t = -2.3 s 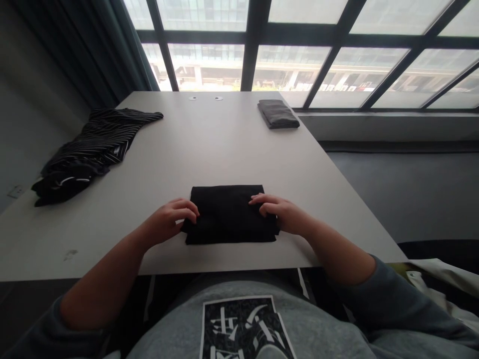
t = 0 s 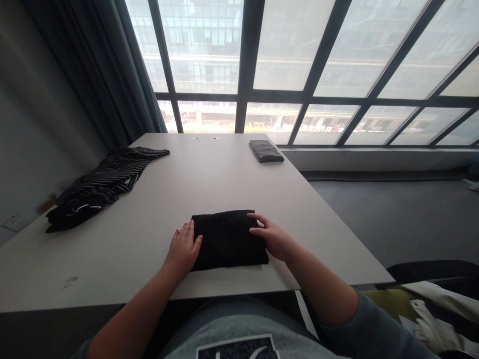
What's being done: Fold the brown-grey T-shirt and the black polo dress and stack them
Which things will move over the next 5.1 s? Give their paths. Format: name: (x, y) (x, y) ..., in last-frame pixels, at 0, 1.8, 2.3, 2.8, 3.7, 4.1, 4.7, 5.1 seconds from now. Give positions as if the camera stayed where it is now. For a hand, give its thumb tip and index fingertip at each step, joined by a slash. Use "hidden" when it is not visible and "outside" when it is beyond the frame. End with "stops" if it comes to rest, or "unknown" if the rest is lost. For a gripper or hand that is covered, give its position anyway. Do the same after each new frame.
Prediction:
black folded polo dress: (228, 239) hidden (265, 148) stops
black and white striped garment: (118, 171) (118, 171) (118, 171) (118, 171) (119, 170) (122, 166) (184, 181) (186, 183)
left hand: (198, 236)/(194, 222) (180, 241)/(184, 218) (148, 201)/(147, 192) (106, 198)/(99, 195) (99, 189)/(89, 186) (108, 171)/(110, 171) (210, 203)/(214, 203) (207, 204)/(201, 206)

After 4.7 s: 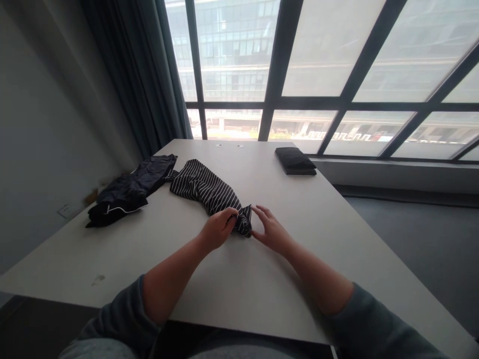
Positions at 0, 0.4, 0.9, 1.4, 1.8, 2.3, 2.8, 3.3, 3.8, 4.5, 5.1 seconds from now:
black and white striped garment: (207, 189) (209, 192) (211, 194) (217, 194) (219, 196) (219, 197) (226, 202) (226, 203) (232, 203) (230, 197) (237, 200)
left hand: (233, 217)/(237, 217) (230, 218)/(224, 219) (217, 208)/(210, 212) (236, 216)/(231, 214) (234, 220)/(235, 224) (232, 218)/(230, 223) (226, 208)/(220, 212) (226, 210)/(219, 204) (226, 207)/(221, 205) (228, 209)/(226, 209) (243, 219)/(243, 210)
right hand: (251, 231)/(248, 210) (247, 230)/(239, 220) (252, 223)/(251, 227) (251, 218)/(251, 225) (251, 222)/(254, 228) (251, 225)/(252, 221) (262, 211)/(260, 218) (250, 225)/(251, 226) (263, 208)/(261, 207) (261, 217)/(255, 213) (255, 218)/(252, 220)

